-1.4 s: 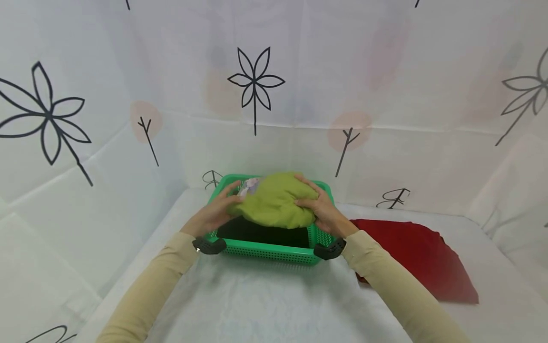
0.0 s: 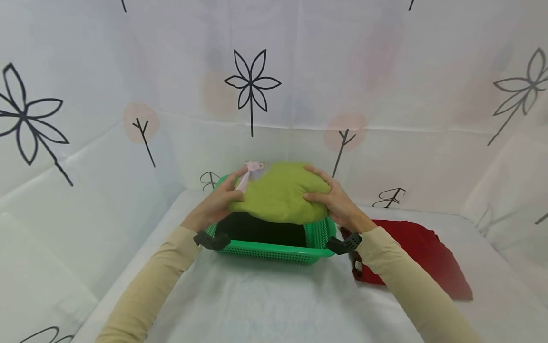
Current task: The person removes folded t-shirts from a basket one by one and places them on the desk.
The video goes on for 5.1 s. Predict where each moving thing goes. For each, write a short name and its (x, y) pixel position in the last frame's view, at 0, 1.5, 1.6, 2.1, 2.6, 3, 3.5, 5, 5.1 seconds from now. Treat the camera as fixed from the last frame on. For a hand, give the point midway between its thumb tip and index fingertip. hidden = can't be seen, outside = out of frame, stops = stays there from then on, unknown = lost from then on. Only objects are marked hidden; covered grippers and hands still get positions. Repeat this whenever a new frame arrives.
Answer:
folded lime green t-shirt: (281, 192) (327, 194) (330, 195) (351, 198) (383, 206) (402, 215) (417, 225) (403, 254) (403, 254)
left hand: (253, 183) (299, 181) (303, 182) (321, 185) (349, 195) (371, 204) (388, 218) (380, 247) (379, 247)
right hand: (313, 181) (359, 183) (363, 184) (387, 188) (420, 196) (444, 206) (457, 216) (437, 244) (436, 245)

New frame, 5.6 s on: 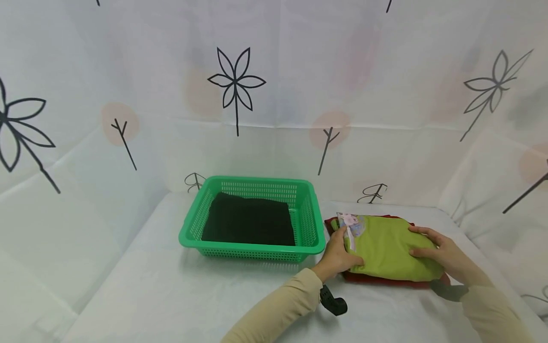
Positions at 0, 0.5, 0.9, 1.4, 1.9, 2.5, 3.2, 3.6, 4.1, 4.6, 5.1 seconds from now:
left hand: (365, 243) (362, 239) (367, 235) (376, 230) (365, 223) (325, 212) (281, 197) (255, 193) (235, 189) (226, 195) (230, 205)
right hand: (419, 241) (422, 239) (428, 234) (430, 226) (417, 215) (377, 203) (336, 197) (316, 197) (300, 196) (295, 202) (291, 206)

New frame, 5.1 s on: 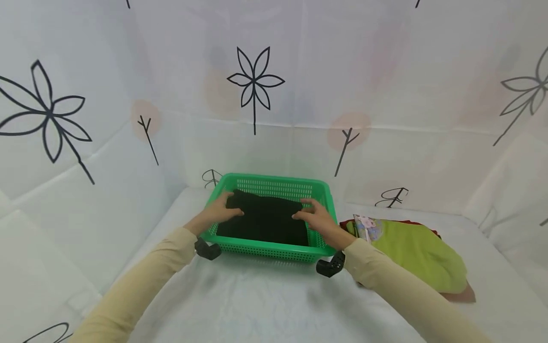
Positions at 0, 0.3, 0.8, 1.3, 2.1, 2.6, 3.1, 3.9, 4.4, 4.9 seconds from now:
left hand: (244, 203) (244, 204) (245, 206) (246, 210) (248, 211) (246, 212) (248, 214) (249, 211) (246, 206) (244, 199)
right hand: (305, 208) (304, 209) (304, 215) (302, 217) (301, 219) (302, 220) (301, 221) (299, 221) (299, 213) (298, 206)

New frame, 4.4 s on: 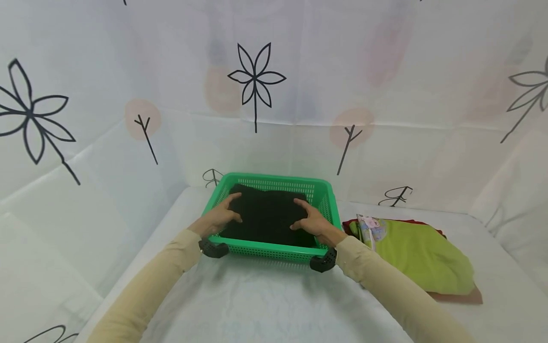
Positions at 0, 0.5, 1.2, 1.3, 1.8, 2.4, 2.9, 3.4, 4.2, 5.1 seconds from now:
folded black t-shirt: (266, 215) (266, 210) (267, 203) (268, 201) (275, 195) (289, 190) (309, 192) (333, 192) (393, 207) (433, 234)
left hand: (247, 207) (245, 200) (244, 191) (245, 190) (249, 185) (260, 178) (278, 178) (299, 178) (350, 191) (394, 219)
right hand: (301, 213) (300, 206) (304, 194) (305, 193) (313, 187) (330, 181) (353, 182) (380, 185) (446, 202) (487, 221)

